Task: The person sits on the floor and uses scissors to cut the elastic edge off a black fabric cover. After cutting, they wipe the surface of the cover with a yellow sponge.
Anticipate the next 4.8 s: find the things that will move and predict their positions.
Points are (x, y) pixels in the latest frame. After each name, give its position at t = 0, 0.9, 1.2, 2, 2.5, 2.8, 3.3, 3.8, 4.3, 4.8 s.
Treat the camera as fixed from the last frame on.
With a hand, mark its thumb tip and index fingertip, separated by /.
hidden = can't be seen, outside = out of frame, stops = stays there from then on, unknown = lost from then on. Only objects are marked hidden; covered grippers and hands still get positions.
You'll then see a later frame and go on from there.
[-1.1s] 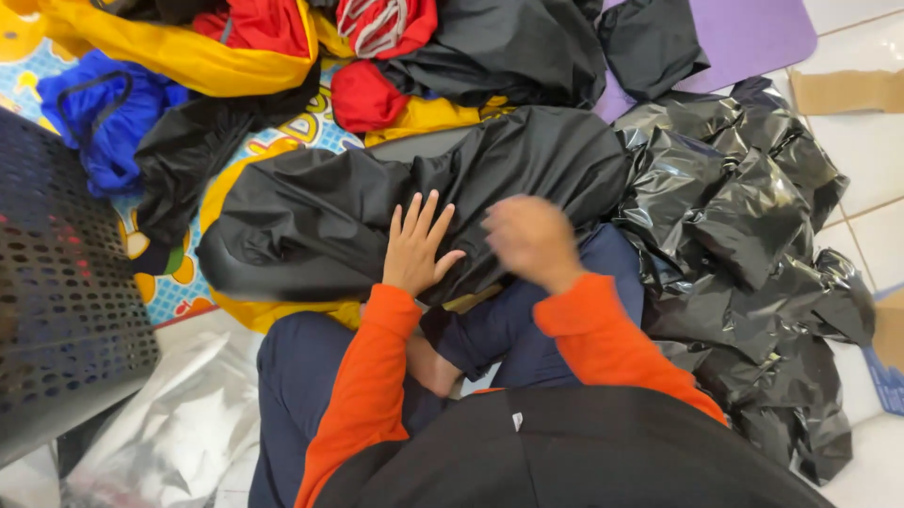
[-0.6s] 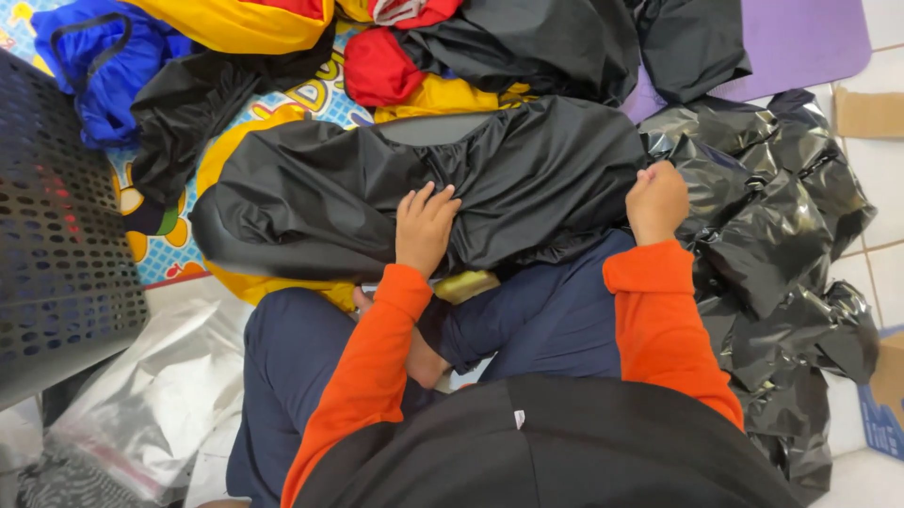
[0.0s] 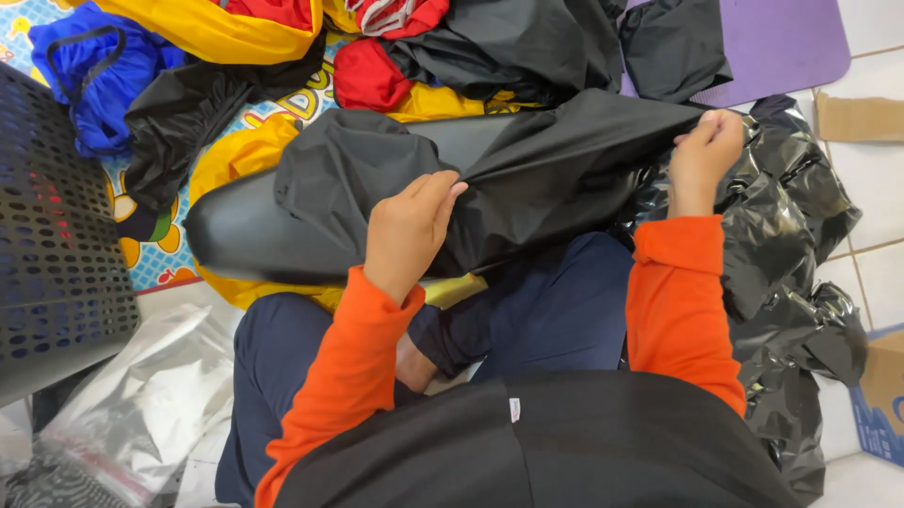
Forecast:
black fabric cover with elastic edge: (487, 181) (467, 215) (467, 216) (483, 218) (484, 228) (496, 224) (491, 181) (421, 164) (412, 160) (426, 159)
left hand: (463, 186)/(457, 177) (474, 279)/(474, 274) (449, 224)/(437, 216) (321, 205)/(336, 162) (242, 230)/(248, 228) (385, 240)/(373, 193) (266, 272)/(272, 273) (198, 284)/(187, 274) (436, 262)/(434, 240) (424, 188)/(424, 197)
right hand: (712, 112)/(700, 122) (700, 160)/(683, 148) (621, 129)/(615, 134) (661, 168)/(668, 141) (705, 177)/(728, 151) (680, 156)/(724, 88) (748, 130)/(803, 70) (658, 174)/(688, 132) (611, 189)/(597, 170) (686, 177)/(674, 193)

